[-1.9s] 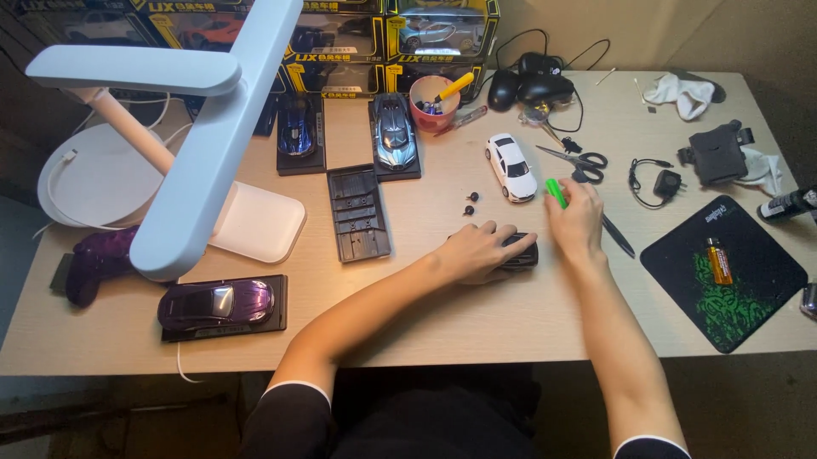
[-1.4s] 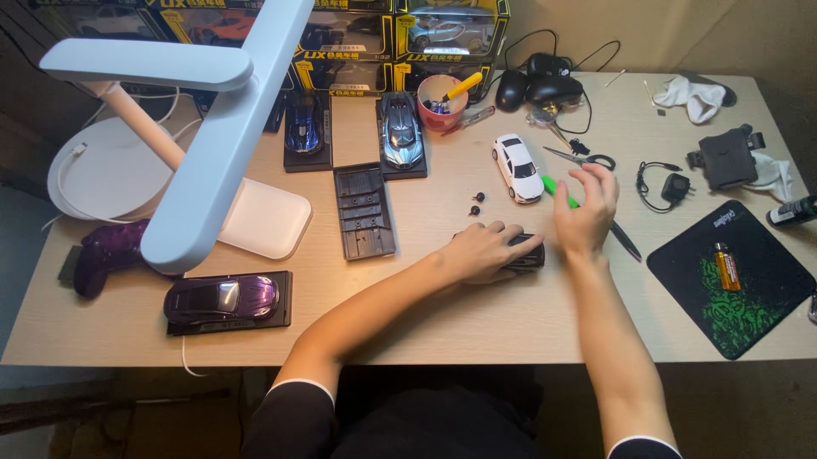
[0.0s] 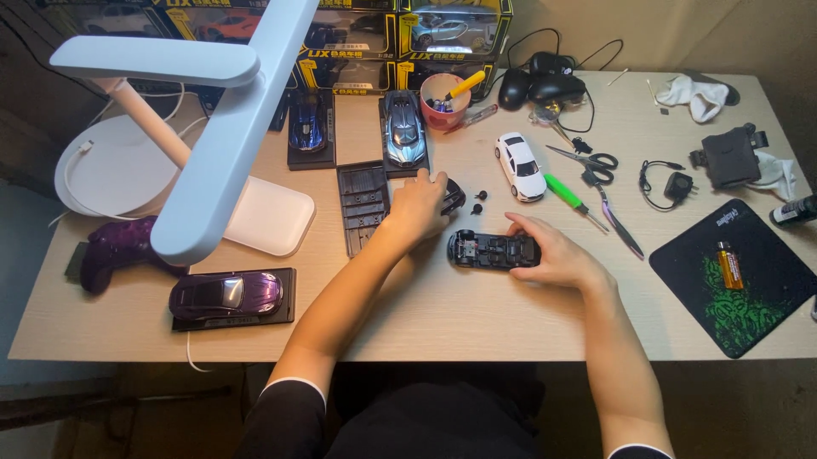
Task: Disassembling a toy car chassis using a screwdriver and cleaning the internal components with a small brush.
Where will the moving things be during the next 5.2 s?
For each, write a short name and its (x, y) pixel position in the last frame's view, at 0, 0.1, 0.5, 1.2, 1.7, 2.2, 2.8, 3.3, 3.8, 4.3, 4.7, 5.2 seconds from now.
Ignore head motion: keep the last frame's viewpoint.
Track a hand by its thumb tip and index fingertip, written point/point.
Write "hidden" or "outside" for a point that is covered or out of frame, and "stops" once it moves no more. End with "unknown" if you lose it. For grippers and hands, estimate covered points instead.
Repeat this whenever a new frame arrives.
black toy car body shell: (448, 199) (449, 197) (446, 195) (451, 195) (444, 196) (449, 193) (444, 193) (422, 214) stops
black toy car chassis with wheels and wiring: (493, 250) (492, 250) (490, 248) (488, 249) (489, 250) (490, 251) (489, 250) (487, 249) (477, 255) stops
black toy car interior insert: (503, 250) (502, 250) (500, 248) (498, 249) (499, 250) (500, 250) (500, 250) (494, 249) hidden hidden hidden (483, 249)
left hand: (442, 220)/(440, 182) (447, 215)/(437, 180) (444, 214)/(431, 184) (452, 210)/(434, 179) (442, 208)/(425, 184) (449, 203)/(427, 182) (445, 205)/(423, 180) (476, 267)/(475, 231) (464, 263)/(468, 233) stops
right hand: (513, 276)/(507, 216) (513, 274)/(506, 216) (500, 274)/(500, 226) (490, 266)/(491, 235) (491, 266)/(492, 236) (491, 266)/(492, 237) (492, 265)/(493, 235) (491, 271)/(486, 239) (485, 276)/(489, 248) (479, 272)/(489, 249) (482, 268)/(487, 240) (479, 269)/(486, 238)

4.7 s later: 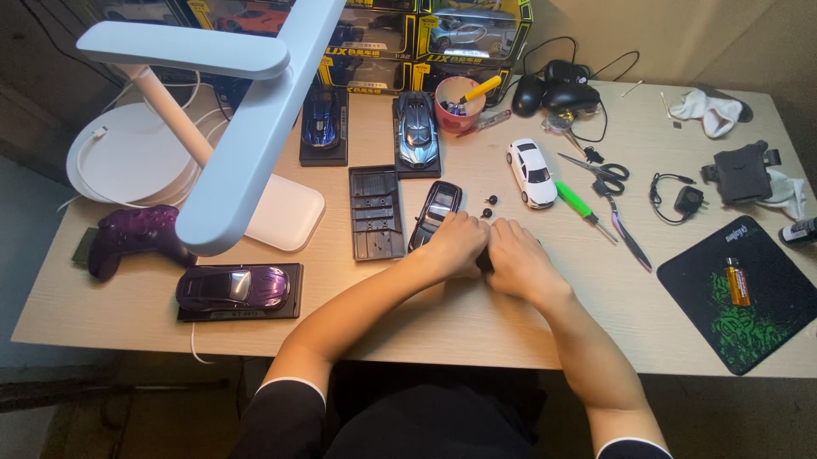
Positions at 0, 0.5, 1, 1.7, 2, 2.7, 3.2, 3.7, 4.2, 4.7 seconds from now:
black toy car chassis with wheels and wiring: (485, 258) (489, 255) (490, 257) (494, 257) (494, 257) (493, 257) (496, 257) (508, 259) (506, 258) (509, 249)
black toy car interior insert: hidden (493, 253) (493, 255) (502, 255) (508, 254) (503, 254) (511, 255) (522, 255) (533, 249) (591, 267)
left hand: (475, 271)/(476, 238) (475, 270)/(478, 238) (475, 269)/(479, 238) (476, 270)/(479, 238) (474, 268)/(478, 237) (474, 268)/(479, 237) (475, 269)/(482, 237) (507, 277)/(503, 242) (501, 281)/(502, 230) (494, 272)/(497, 237)
right hand: (492, 272)/(498, 244) (489, 273)/(497, 242) (513, 273)/(503, 244) (519, 279)/(515, 248) (524, 271)/(521, 239) (527, 271)/(526, 248) (533, 270)/(532, 240) (525, 276)/(539, 244) (550, 272)/(557, 232) (584, 289)/(618, 274)

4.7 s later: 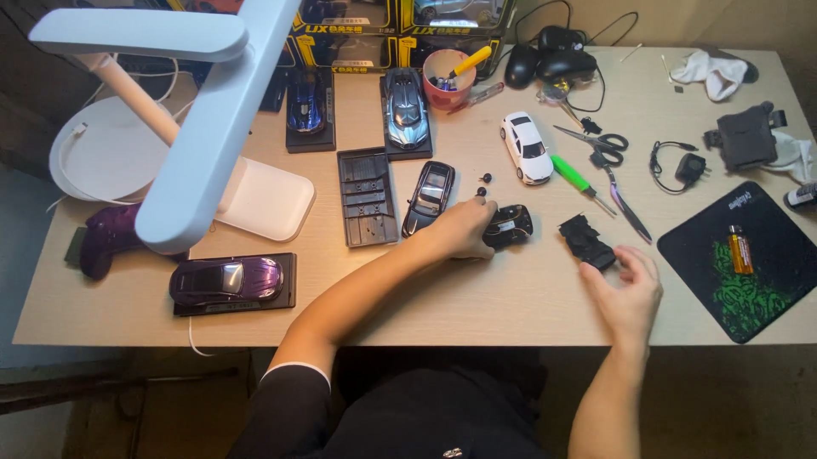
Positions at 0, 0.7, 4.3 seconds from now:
black toy car chassis with wheels and wiring: (503, 228) (479, 206) (491, 235)
left hand: (488, 253)/(491, 217) (477, 182)/(477, 191) (511, 274)/(485, 218)

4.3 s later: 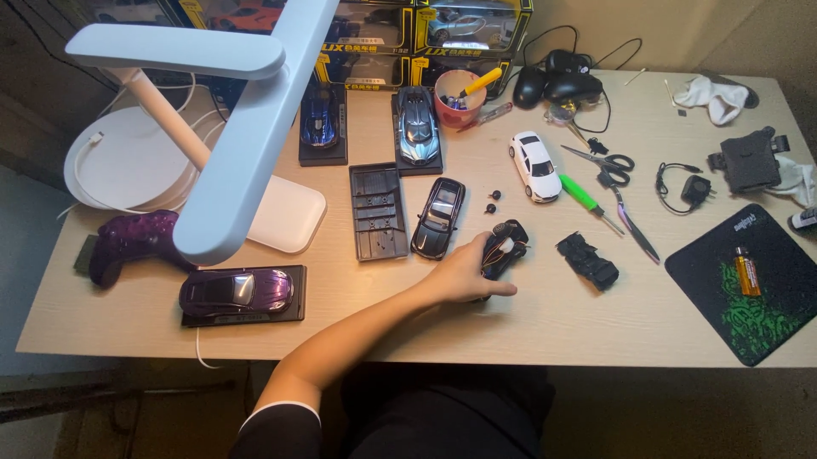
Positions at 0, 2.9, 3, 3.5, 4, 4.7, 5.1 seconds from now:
black toy car chassis with wheels and wiring: (499, 254) (493, 263) (493, 263) (505, 258) (508, 256) (497, 163) (482, 159)
purple and black toothbrush: (633, 227) (633, 227) (633, 227) (629, 220) (640, 213) (637, 119) (556, 159)
left hand: (519, 292)/(492, 236) (501, 269)/(491, 222) (490, 245)/(481, 212) (499, 304)/(490, 246) (500, 293)/(489, 244) (494, 143)/(508, 149) (461, 129)/(494, 143)

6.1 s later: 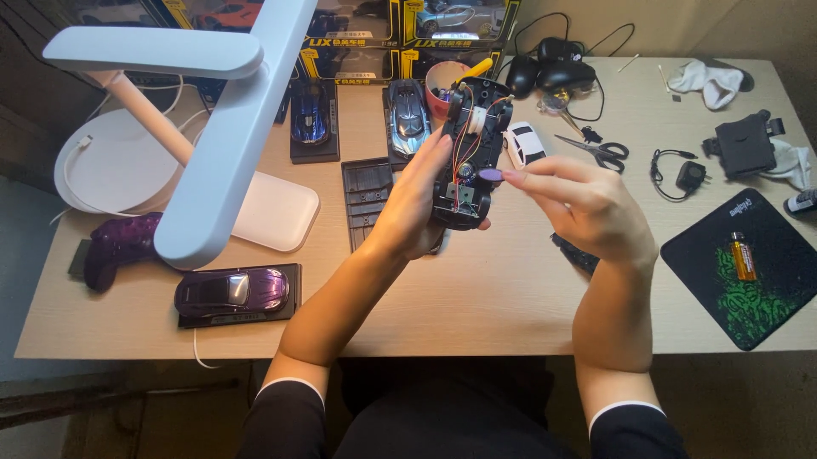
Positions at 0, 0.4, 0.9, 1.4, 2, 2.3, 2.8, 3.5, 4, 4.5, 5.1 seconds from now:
black toy car chassis with wheels and wiring: (471, 154) (469, 151) (475, 156) (485, 167) (484, 164) (483, 164) (485, 166) (488, 169) (482, 168) (482, 170) (496, 189)
purple and black toothbrush: (534, 181) (527, 178) (540, 166) (544, 157) (513, 181) (505, 195) (513, 181) (508, 199) (596, 131) (576, 132) (560, 137)
left hand: (452, 137)/(468, 119) (450, 135)/(466, 117) (452, 135)/(472, 124) (453, 146)/(485, 139) (421, 124)/(487, 128) (416, 123)/(487, 129) (422, 127)/(490, 135) (428, 127)/(491, 134) (440, 131)/(500, 138) (441, 136)/(501, 141) (462, 148)/(519, 162)
right hand: (528, 175)/(509, 177) (522, 175)/(505, 176) (529, 173)/(512, 174) (546, 172)/(549, 131) (525, 183)/(509, 180) (517, 193)/(505, 197) (533, 183)/(514, 185) (533, 191)/(513, 194) (605, 149)/(606, 127) (589, 152)/(582, 131) (578, 154)/(567, 132)

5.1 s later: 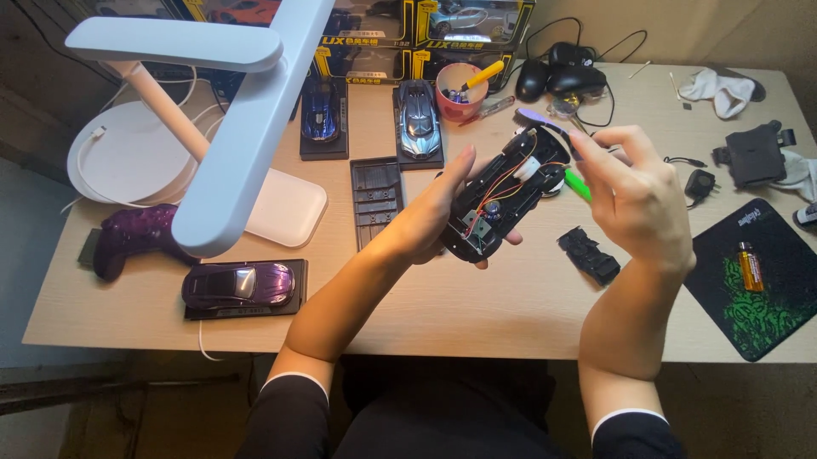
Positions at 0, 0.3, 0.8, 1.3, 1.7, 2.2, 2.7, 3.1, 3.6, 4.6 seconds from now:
black toy car chassis with wheels and wiring: (504, 191) (491, 175) (493, 179) (489, 176) (488, 180) (496, 187) (500, 187) (493, 178) (482, 169) (486, 182)
purple and black toothbrush: (572, 142) (594, 137) (592, 136) (593, 137) (595, 136) (580, 142) (583, 143) stops
left hand: (472, 150)/(528, 166) (456, 140)/(514, 151) (459, 141)/(517, 153) (454, 136)/(513, 149) (453, 140)/(511, 153) (463, 148)/(521, 167) (463, 146)/(519, 162) (458, 142)/(514, 152) (446, 137)/(501, 137) (447, 138)/(511, 156)
right hand: (587, 159)/(577, 136) (605, 155)/(593, 136) (604, 155)/(593, 134) (603, 155)/(594, 136) (604, 156)/(598, 134) (592, 159)/(582, 142) (594, 160)/(587, 141) stops

